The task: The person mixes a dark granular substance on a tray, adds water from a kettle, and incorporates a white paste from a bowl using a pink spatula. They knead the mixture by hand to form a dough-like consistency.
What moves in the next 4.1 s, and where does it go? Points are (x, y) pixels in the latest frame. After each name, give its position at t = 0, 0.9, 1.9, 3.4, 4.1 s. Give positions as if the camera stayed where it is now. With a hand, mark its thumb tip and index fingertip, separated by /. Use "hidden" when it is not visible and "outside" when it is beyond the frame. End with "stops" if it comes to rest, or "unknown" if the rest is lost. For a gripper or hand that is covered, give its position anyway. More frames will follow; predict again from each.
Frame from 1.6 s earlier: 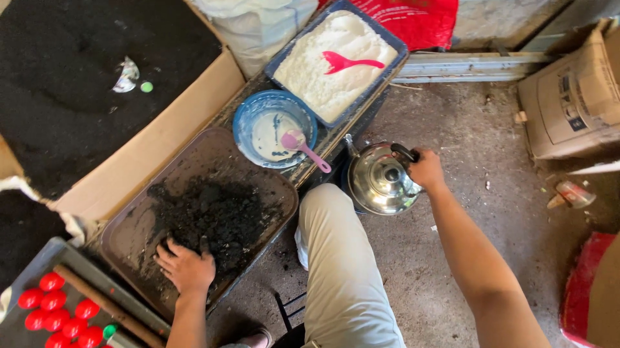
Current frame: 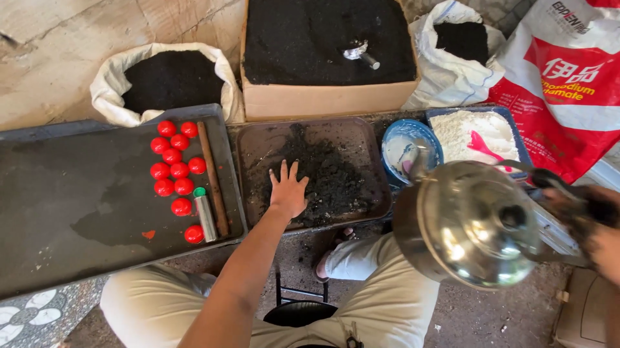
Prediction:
stainless steel kettle with black handle: hidden (390, 208) (390, 207) (390, 220) (358, 211)
left hand: (305, 202)/(306, 181) (307, 205)/(291, 170) (304, 205)/(292, 172) (298, 209)/(288, 172) (287, 206)/(275, 170)

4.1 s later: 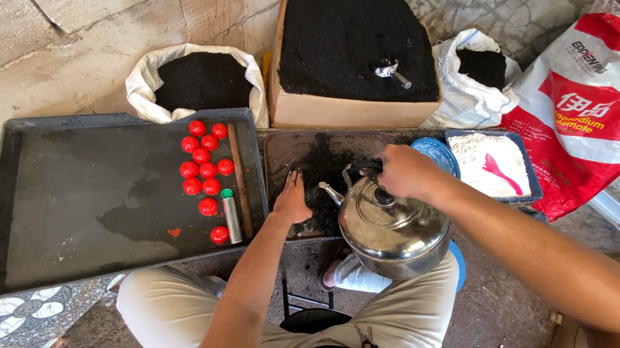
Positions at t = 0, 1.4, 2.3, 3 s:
stainless steel kettle with black handle: (393, 222) (433, 220) (440, 243) (449, 212)
right hand: (383, 177)/(381, 175) (431, 165)/(431, 163) (434, 198)/(427, 184) (486, 181)/(482, 171)

